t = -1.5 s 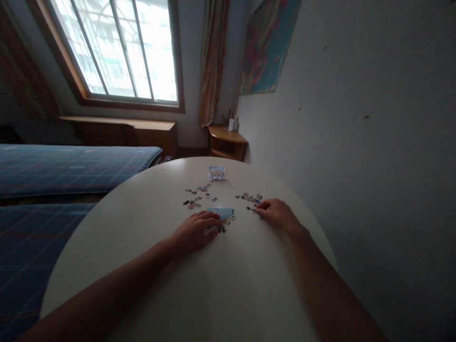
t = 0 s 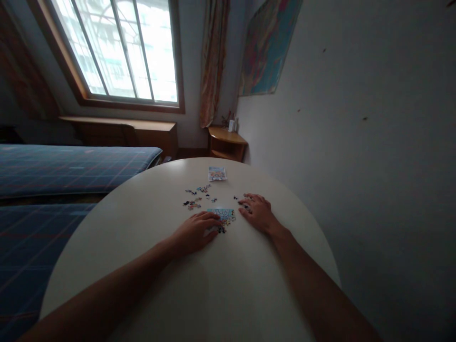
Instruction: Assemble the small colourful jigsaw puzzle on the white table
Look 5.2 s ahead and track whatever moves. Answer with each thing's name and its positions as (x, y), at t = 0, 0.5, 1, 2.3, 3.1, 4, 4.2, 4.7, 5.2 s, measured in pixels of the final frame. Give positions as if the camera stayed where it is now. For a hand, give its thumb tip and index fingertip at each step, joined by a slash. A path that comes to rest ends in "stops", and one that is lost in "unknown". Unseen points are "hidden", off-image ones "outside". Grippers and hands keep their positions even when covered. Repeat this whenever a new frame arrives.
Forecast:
small dark multicoloured jigsaw piece: hidden (239, 205) (239, 205) (239, 205) (239, 205) (237, 227) (234, 231) (227, 242) (224, 242)
right hand: (240, 209)/(240, 202) (247, 204)/(255, 194) (242, 208)/(248, 196) (242, 205)/(245, 196) (252, 211)/(249, 207) (239, 228)/(236, 224) (237, 232)/(233, 229) (229, 246)/(229, 238) (227, 246)/(227, 241)

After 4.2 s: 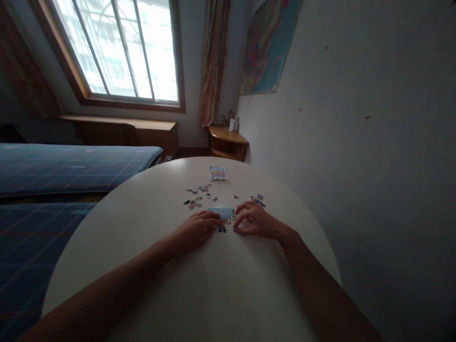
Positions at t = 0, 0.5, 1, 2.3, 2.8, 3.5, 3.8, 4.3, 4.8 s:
small dark multicoloured jigsaw piece: (235, 230) (228, 241) (225, 241) (223, 237) stops
left hand: (213, 228)/(224, 225) (215, 230)/(225, 225) (215, 230)/(225, 226) (214, 230)/(225, 227) (215, 230)/(225, 226) (212, 220)/(216, 219) (194, 206)/(196, 205) (186, 201)/(187, 201) (184, 199)/(187, 193)
right hand: (238, 232)/(234, 228) (231, 245)/(231, 237) (228, 245)/(228, 241) (225, 238)/(223, 235) stops

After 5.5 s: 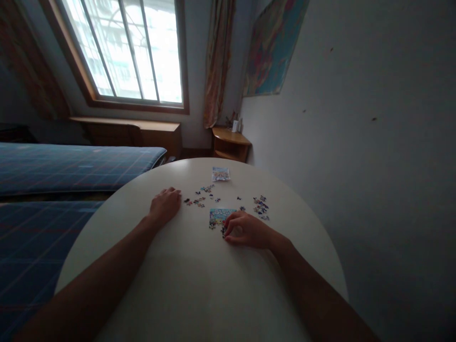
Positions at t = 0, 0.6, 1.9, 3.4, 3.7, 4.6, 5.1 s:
small colourful jigsaw piece: (201, 205) (201, 205) (202, 213) (222, 217) (221, 216) (224, 220) (226, 223)
left hand: (179, 196)/(181, 193) (184, 201)/(188, 198) (199, 213)/(200, 213) (221, 216)/(219, 220) (220, 217)/(218, 219) (218, 228)/(224, 225) (220, 233)/(228, 230)
right hand: (227, 240)/(226, 238) (227, 240)/(226, 238) (226, 240)/(226, 238) (224, 224)/(218, 214) (226, 221)/(220, 215) (231, 218)/(225, 218) (232, 223)/(227, 225)

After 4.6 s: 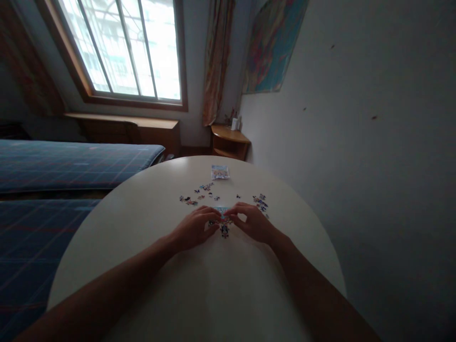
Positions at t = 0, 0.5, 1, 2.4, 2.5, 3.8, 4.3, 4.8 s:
right hand: (230, 217)/(224, 216) (232, 221)/(226, 223) (232, 221)/(227, 223) (230, 225)/(227, 223) (230, 225)/(228, 224) (234, 224)/(232, 226) (240, 220)/(233, 221) (241, 219)/(234, 220)

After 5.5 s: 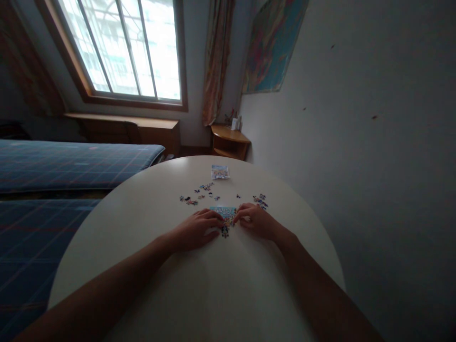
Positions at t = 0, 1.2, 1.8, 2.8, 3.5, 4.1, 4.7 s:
small bluish jigsaw piece: hidden (242, 206) (242, 207) (242, 212) (244, 215) (239, 222) (237, 224)
right hand: (241, 221)/(232, 224) (264, 201)/(257, 200) (244, 211)/(241, 208) (249, 214)/(240, 213) (247, 218)/(245, 214) (241, 226)/(239, 221) (240, 227)/(237, 223)

